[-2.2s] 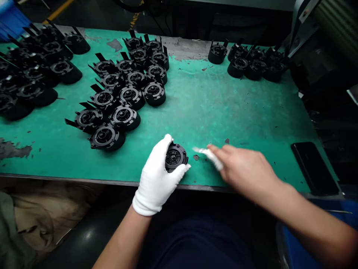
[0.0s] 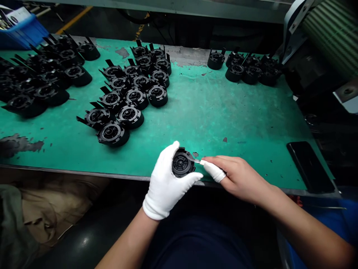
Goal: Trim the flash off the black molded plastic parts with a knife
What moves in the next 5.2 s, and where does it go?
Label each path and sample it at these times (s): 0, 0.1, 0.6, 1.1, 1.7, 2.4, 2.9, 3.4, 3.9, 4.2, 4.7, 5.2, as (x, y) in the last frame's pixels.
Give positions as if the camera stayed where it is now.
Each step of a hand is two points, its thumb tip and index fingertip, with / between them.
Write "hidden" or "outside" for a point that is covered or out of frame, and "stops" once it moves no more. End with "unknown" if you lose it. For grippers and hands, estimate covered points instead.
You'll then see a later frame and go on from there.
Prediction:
small metal trimming knife: (200, 162) (197, 166) (197, 166) (197, 165) (200, 162) (192, 164) (193, 164) (196, 161) (195, 165) (195, 170) (196, 163) (201, 157)
left hand: (198, 173)/(178, 145) (198, 173)/(178, 145) (198, 172)/(180, 144) (198, 172)/(180, 144) (198, 177)/(186, 145) (195, 173)/(177, 143) (197, 174)/(177, 143) (197, 174)/(176, 143) (198, 174)/(177, 143) (200, 176)/(178, 142) (199, 176)/(179, 143) (199, 177)/(180, 145)
right hand: (213, 171)/(198, 163) (212, 172)/(198, 166) (214, 175)/(201, 165) (219, 179)/(203, 166) (214, 171)/(201, 161) (207, 171)/(195, 164) (211, 170)/(197, 162) (208, 166)/(199, 163) (212, 176)/(203, 176) (212, 179)/(206, 182) (216, 173)/(212, 176) (213, 161)/(198, 153)

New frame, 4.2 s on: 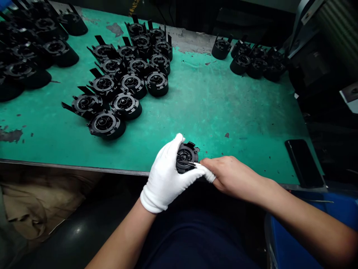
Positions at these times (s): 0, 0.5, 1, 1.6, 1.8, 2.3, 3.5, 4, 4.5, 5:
black round molded plastic part: (186, 157) (187, 157) (187, 158) (188, 157) (188, 157) (187, 155) (196, 154) (197, 153) (197, 153) (197, 156)
small metal trimming knife: (197, 165) (199, 158) (204, 153) (208, 160) (206, 157) (200, 151) (207, 135) (214, 152) (215, 160) (214, 158)
left hand: (203, 172)/(182, 136) (203, 172)/(183, 137) (203, 173)/(184, 139) (201, 170)/(185, 140) (202, 170)/(186, 139) (201, 171)/(175, 144) (209, 190)/(187, 160) (208, 166)/(189, 136) (210, 167)/(191, 139) (210, 167)/(191, 143)
right hand: (215, 175)/(208, 177) (220, 169)/(215, 172) (218, 158)/(202, 149) (223, 164)/(206, 157) (226, 169)/(205, 157) (208, 159)/(197, 148) (218, 150)/(205, 140) (229, 161)/(214, 152) (232, 172)/(214, 162) (225, 166)/(212, 158)

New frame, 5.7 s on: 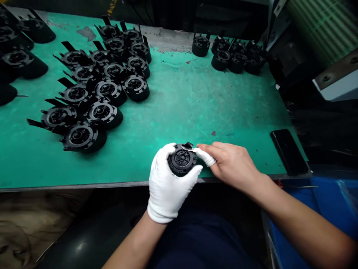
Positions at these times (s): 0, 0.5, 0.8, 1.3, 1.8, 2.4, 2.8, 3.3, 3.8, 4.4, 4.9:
black round molded plastic part: (182, 160) (183, 159) (181, 158) (175, 155) (179, 160) (181, 161) (180, 162) (180, 161) (174, 157) stops
small metal trimming knife: (195, 149) (202, 160) (206, 158) (195, 157) (202, 160) (201, 170) (198, 168) (201, 166) (196, 154) (189, 152) (190, 153)
left hand: (196, 168)/(176, 149) (200, 167)/(178, 152) (195, 170)/(176, 146) (185, 172)/(176, 135) (193, 173)/(174, 146) (197, 174)/(175, 148) (197, 174)/(175, 147) (184, 169)/(173, 138) (185, 164)/(165, 133) (182, 164)/(170, 136) (181, 164)/(169, 135)
right hand: (209, 156)/(198, 148) (217, 169)/(207, 160) (218, 166)/(208, 159) (207, 158)/(198, 153) (218, 168)/(204, 161) (220, 180)/(199, 169) (216, 178)/(198, 166) (216, 172)/(201, 167) (207, 158)/(197, 152) (205, 155)/(192, 149) (205, 157)/(193, 149)

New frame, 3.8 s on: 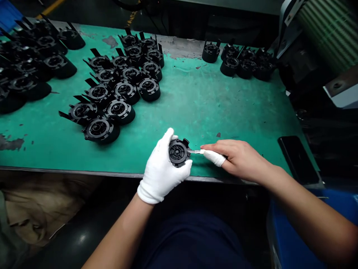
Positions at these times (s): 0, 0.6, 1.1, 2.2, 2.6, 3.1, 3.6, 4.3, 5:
black round molded plastic part: (178, 152) (178, 153) (180, 153) (177, 157) (176, 156) (178, 157) (178, 156) (172, 156) (169, 157)
small metal trimming knife: (199, 152) (193, 150) (194, 151) (199, 153) (193, 163) (192, 161) (192, 160) (182, 180) (229, 183)
left hand: (189, 160)/(172, 130) (185, 160)/(176, 132) (185, 160)/(176, 132) (183, 164)/(173, 135) (186, 167)/(175, 135) (185, 169)/(179, 135) (185, 169)/(180, 136) (187, 163)/(161, 138) (184, 162)/(159, 143)
right hand: (210, 156)/(200, 150) (208, 154)/(196, 147) (208, 155)/(197, 148) (210, 161)/(200, 155) (212, 172)/(191, 164) (212, 168)/(191, 161) (210, 167)/(192, 164) (181, 207)/(173, 205) (224, 180)/(211, 201)

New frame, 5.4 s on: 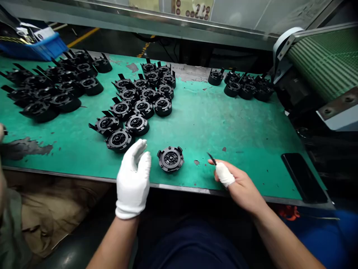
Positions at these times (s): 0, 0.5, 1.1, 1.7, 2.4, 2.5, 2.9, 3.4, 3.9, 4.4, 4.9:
black round molded plastic part: (171, 159) (173, 158) (173, 157) (181, 196) (181, 186) (181, 185) (180, 188) (187, 220) (184, 191) (180, 190) (180, 190)
small metal trimming knife: (214, 161) (191, 164) (193, 160) (199, 204) (188, 190) (188, 190) (193, 194) (198, 202) (194, 191) (191, 192) (191, 192)
left hand: (157, 158)/(147, 140) (184, 166)/(167, 141) (184, 166)/(166, 142) (179, 188)/(177, 176) (174, 184)/(176, 176) (174, 184)/(176, 175) (175, 186)/(175, 177) (190, 222)/(177, 186) (188, 196)/(188, 183) (186, 196)/(187, 186) (187, 197)/(188, 186)
right hand: (217, 170)/(208, 166) (203, 169)/(194, 161) (206, 165)/(196, 158) (193, 212)/(187, 194) (192, 194)/(192, 208) (191, 193)/(195, 208) (190, 202)/(187, 198) (191, 212)/(186, 219) (202, 195)/(192, 206) (196, 195)/(189, 204) (196, 195)/(190, 205)

